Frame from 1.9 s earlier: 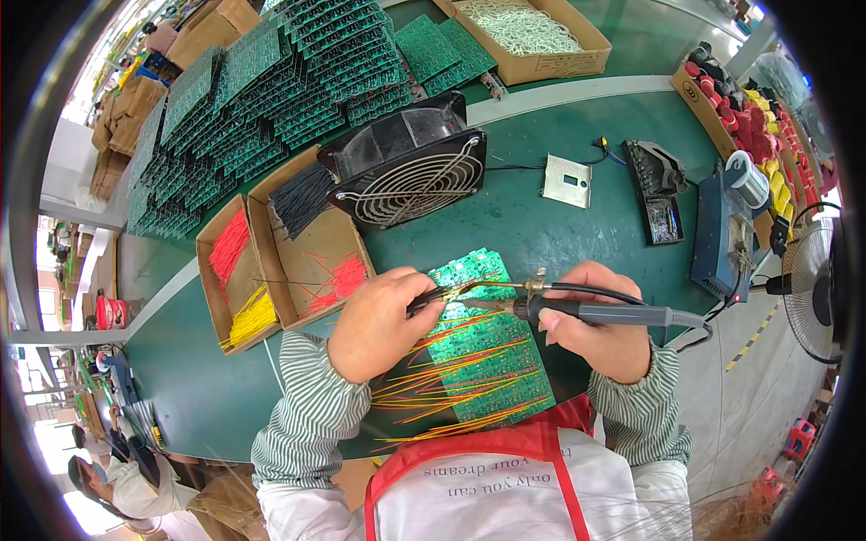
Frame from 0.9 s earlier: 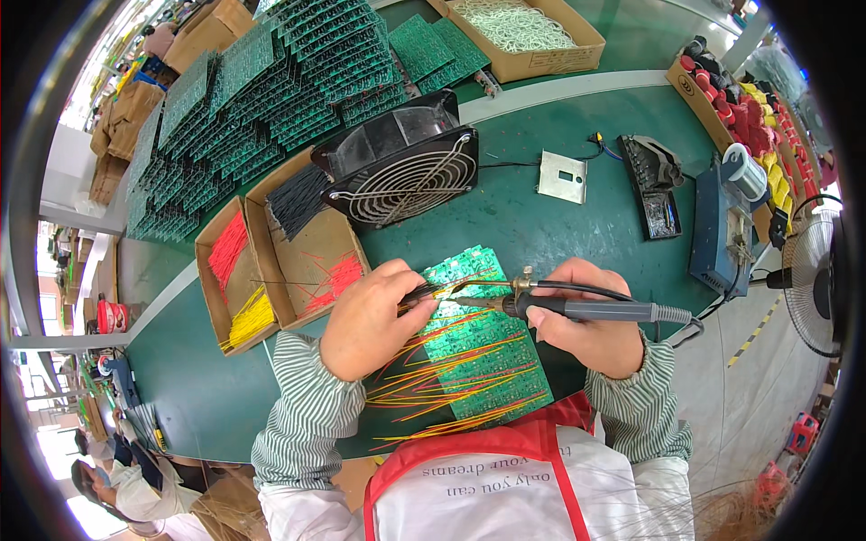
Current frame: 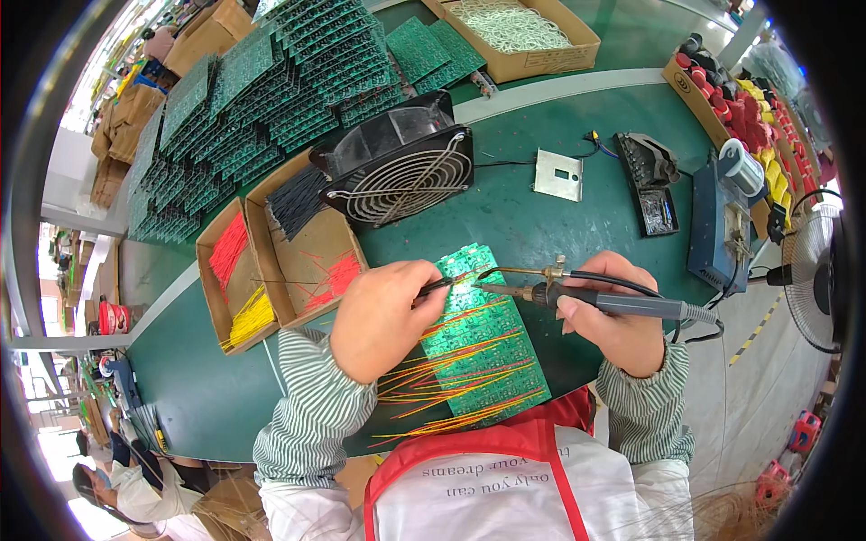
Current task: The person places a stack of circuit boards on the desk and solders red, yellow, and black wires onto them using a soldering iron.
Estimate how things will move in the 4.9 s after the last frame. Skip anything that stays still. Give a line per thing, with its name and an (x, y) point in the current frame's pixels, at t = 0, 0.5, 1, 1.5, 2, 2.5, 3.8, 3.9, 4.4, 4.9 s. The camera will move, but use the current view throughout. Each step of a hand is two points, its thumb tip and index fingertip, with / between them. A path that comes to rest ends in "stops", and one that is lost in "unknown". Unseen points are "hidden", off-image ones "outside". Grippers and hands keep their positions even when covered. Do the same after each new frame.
grey soldering iron with solder feeder: (597, 300) (591, 297) (602, 297) (599, 300) (588, 298) (606, 295) (614, 290) (621, 291) (617, 332) (564, 349)
bunch of black wires: (430, 288) (434, 283) (435, 282) (384, 254) (434, 281) (431, 281) (456, 273) (457, 273) (360, 292) (400, 338)
left hand: (438, 292)/(427, 280) (451, 291)/(439, 282) (451, 292)/(438, 283) (401, 269)/(390, 257) (448, 292)/(435, 281) (446, 293)/(434, 283) (474, 281)/(460, 271) (475, 281)/(461, 271) (383, 301)/(374, 291) (420, 343)/(408, 332)
right hand: (561, 307)/(572, 291) (554, 305)/(564, 289) (566, 302)/(577, 286) (561, 306)/(571, 290) (553, 305)/(562, 289) (570, 302)/(580, 286) (579, 294)/(589, 281) (585, 295)/(596, 283) (584, 336)/(594, 318) (526, 356)/(537, 338)

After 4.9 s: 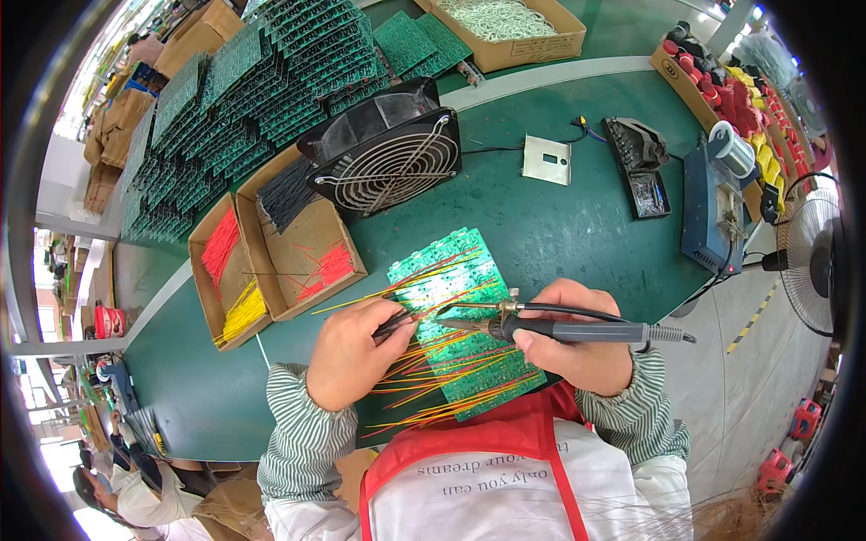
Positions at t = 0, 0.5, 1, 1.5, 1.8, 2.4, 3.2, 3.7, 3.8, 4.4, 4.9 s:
grey soldering iron with solder feeder: (558, 330) (550, 325) (575, 326) (573, 319) (580, 320) (603, 313) (614, 311) (625, 307) (624, 306) (632, 310) (587, 358)
bunch of black wires: (391, 325) (392, 324) (326, 293) (422, 312) (421, 313) (445, 307) (422, 300) (464, 291) (464, 291) (466, 291) (408, 361)
left hand: (412, 330)/(399, 319) (412, 331)/(401, 322) (357, 304)/(349, 297) (433, 319)/(423, 310) (435, 320)/(423, 310) (454, 312)/(445, 303) (428, 299)/(421, 291) (477, 299)/(466, 285) (478, 297)/(467, 284) (477, 299)/(466, 287) (423, 363)/(417, 354)
right hand: (519, 338)/(530, 319) (512, 336)/(523, 320) (538, 334)/(549, 315) (539, 326)/(547, 312) (543, 329)/(552, 311) (567, 318)/(575, 303) (579, 319)/(586, 301) (590, 312)/(598, 297) (589, 311)/(596, 297) (598, 315)/(607, 300) (554, 365)/(567, 345)

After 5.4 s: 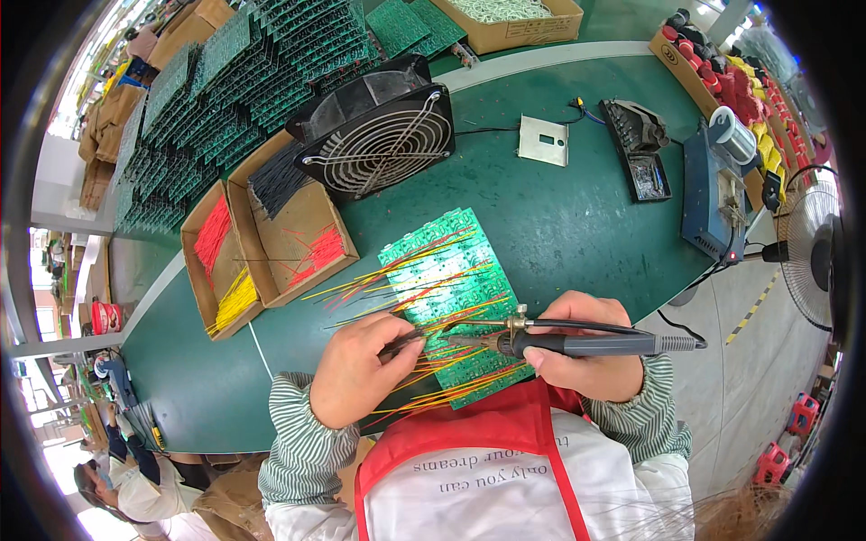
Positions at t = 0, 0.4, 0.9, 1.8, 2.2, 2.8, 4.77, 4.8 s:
grey soldering iron with solder feeder: (567, 345) (559, 342) (588, 339) (590, 333) (610, 335) (608, 325) (646, 332) (647, 335)
bunch of black wires: (401, 344) (404, 340) (394, 340) (425, 333) (352, 301) (455, 317) (463, 309) (446, 311)
left hand: (419, 347)/(407, 340) (422, 345)/(407, 339) (412, 346)/(395, 341) (438, 337)/(426, 331) (378, 313)/(370, 304) (464, 324)/(453, 315) (464, 316)/(454, 306) (446, 313)/(437, 304)
right hand: (528, 354)/(540, 335) (522, 353)/(537, 333) (550, 350)/(563, 330) (554, 345)/(567, 325) (575, 342)/(585, 323) (574, 335)/(584, 316) (612, 336)/(624, 320) (612, 340)/(625, 323)

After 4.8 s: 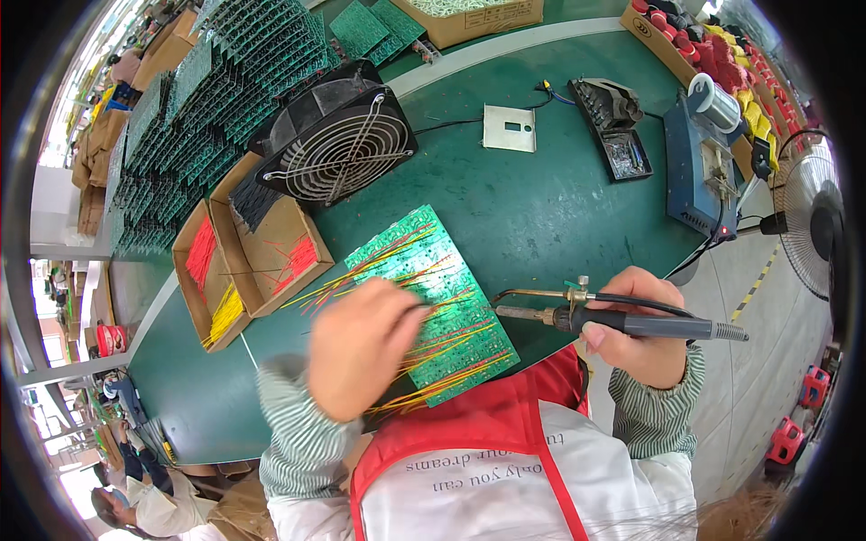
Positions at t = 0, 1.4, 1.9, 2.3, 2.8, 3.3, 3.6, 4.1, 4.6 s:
grey soldering iron with solder feeder: (625, 323) (574, 367) (573, 361) (576, 358) (605, 353) (595, 348) (604, 349) (621, 346) (625, 341)
bunch of black wires: (413, 310) (327, 352) (415, 362) (416, 360) (431, 350) (442, 349) (442, 349) (362, 328) (458, 335)
left hand: (412, 312)/(403, 303) (359, 361)/(351, 353) (429, 366)/(417, 358) (428, 369)/(416, 361) (427, 355)/(417, 345) (447, 355)/(440, 347) (448, 356)/(438, 349) (386, 336)/(379, 327) (470, 341)/(460, 332)
right hand: (586, 331)/(600, 312) (537, 380)/(552, 357) (536, 371)/(550, 351) (538, 370)/(555, 349) (565, 362)/(580, 342) (557, 361)/(570, 340) (565, 359)/(579, 338) (585, 356)/(599, 335) (588, 351)/(602, 331)

